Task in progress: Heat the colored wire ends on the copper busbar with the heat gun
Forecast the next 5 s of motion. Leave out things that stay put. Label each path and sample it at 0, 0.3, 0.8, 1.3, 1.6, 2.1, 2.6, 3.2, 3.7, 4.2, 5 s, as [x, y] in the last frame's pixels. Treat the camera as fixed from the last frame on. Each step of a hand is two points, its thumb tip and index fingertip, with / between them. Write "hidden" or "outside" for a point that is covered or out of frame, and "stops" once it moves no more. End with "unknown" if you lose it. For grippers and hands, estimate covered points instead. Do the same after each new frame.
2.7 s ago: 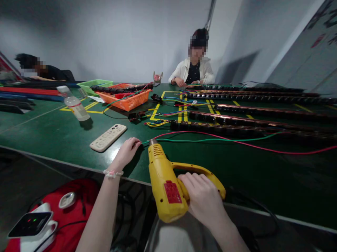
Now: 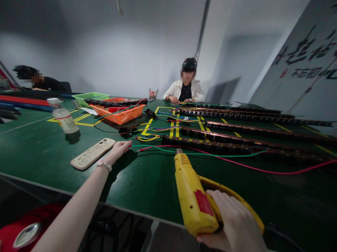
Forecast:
yellow heat gun: [194, 195] [181, 194] [142, 189] [134, 192] [151, 190] [191, 197] [197, 198] [161, 193] [132, 194] [144, 193] [193, 198]
left hand: [133, 142]/[128, 150] [133, 141]/[129, 150] [131, 143]/[130, 148] [132, 146]/[126, 152] [132, 146]/[126, 151] [132, 146]/[126, 151] [133, 146]/[126, 151] [132, 147]/[125, 152] [132, 149]/[126, 153] [133, 144]/[131, 150] [133, 145]/[131, 149]
right hand: [198, 235]/[207, 192] [181, 233]/[195, 191] [133, 238]/[155, 189] [125, 245]/[149, 190] [147, 237]/[164, 189] [198, 240]/[204, 193] [202, 238]/[212, 195] [157, 235]/[175, 191] [121, 245]/[147, 191] [138, 243]/[159, 190] [198, 240]/[206, 193]

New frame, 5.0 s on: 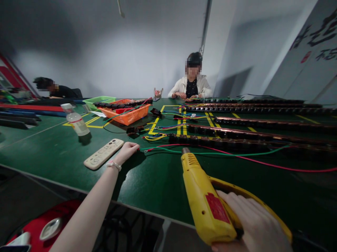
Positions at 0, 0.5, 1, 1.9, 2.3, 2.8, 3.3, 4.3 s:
yellow heat gun: [205, 199] [184, 196] [146, 194] [180, 195] [199, 196] [182, 194] [148, 192] [176, 197]
right hand: [213, 244]/[221, 193] [185, 243]/[198, 190] [140, 247]/[161, 192] [184, 241]/[195, 189] [203, 237]/[215, 192] [182, 234]/[199, 193] [140, 244]/[164, 191] [179, 244]/[193, 193]

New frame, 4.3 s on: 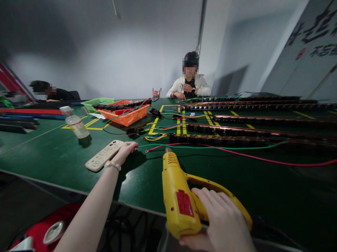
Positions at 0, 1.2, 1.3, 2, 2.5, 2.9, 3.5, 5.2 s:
yellow heat gun: [178, 195] [161, 192] [155, 191] [156, 193] [190, 193] [188, 192] [156, 187] [200, 196]
right hand: [183, 241]/[194, 191] [156, 237]/[176, 190] [151, 239]/[171, 190] [153, 239]/[171, 190] [194, 233]/[206, 188] [187, 230]/[205, 191] [145, 227]/[172, 188] [240, 211]/[241, 199]

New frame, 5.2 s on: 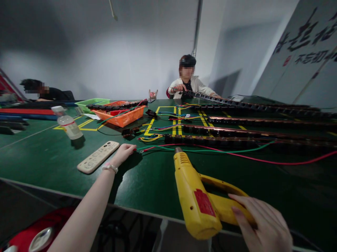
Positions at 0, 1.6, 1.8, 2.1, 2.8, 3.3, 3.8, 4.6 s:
yellow heat gun: [194, 195] [149, 197] [163, 195] [178, 195] [194, 200] [170, 193] [141, 192] [155, 190]
right hand: [231, 209]/[232, 198] [184, 198]/[185, 195] [197, 199]/[197, 195] [215, 202]/[215, 197] [238, 206]/[232, 201] [209, 200]/[205, 197] [175, 195]/[175, 194] [184, 208]/[188, 188]

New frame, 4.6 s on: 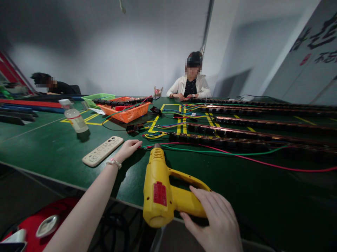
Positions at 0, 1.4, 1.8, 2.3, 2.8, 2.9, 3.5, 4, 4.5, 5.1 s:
yellow heat gun: [158, 188] [167, 197] [146, 194] [146, 193] [169, 194] [177, 195] [197, 200] [189, 197] [162, 194] [136, 199]
left hand: [143, 142]/[139, 149] [143, 150]/[138, 154] [144, 149]/[137, 154] [143, 145]/[138, 151] [143, 145]/[139, 151] [143, 145]/[139, 151] [144, 144]/[139, 151] [143, 144]/[138, 151] stops
right hand: [187, 208]/[192, 189] [196, 220]/[203, 199] [173, 213]/[180, 193] [172, 213]/[181, 192] [196, 217]/[205, 196] [205, 220]/[213, 198] [226, 225]/[235, 205] [217, 221]/[227, 203] [188, 212]/[196, 197] [161, 217]/[172, 196]

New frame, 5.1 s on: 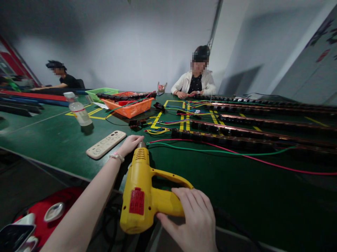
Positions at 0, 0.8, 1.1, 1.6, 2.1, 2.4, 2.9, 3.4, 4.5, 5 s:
yellow heat gun: [138, 192] [172, 186] [193, 193] [200, 194] [175, 187] [159, 187] [143, 185] [170, 186] [162, 186] [140, 187]
right hand: [162, 210]/[173, 191] [197, 207]/[209, 191] [220, 219]/[233, 202] [226, 219]/[239, 203] [199, 207]/[212, 195] [181, 206]/[193, 193] [164, 202]/[175, 188] [193, 206]/[203, 191] [183, 208]/[194, 194] [160, 207]/[174, 191]

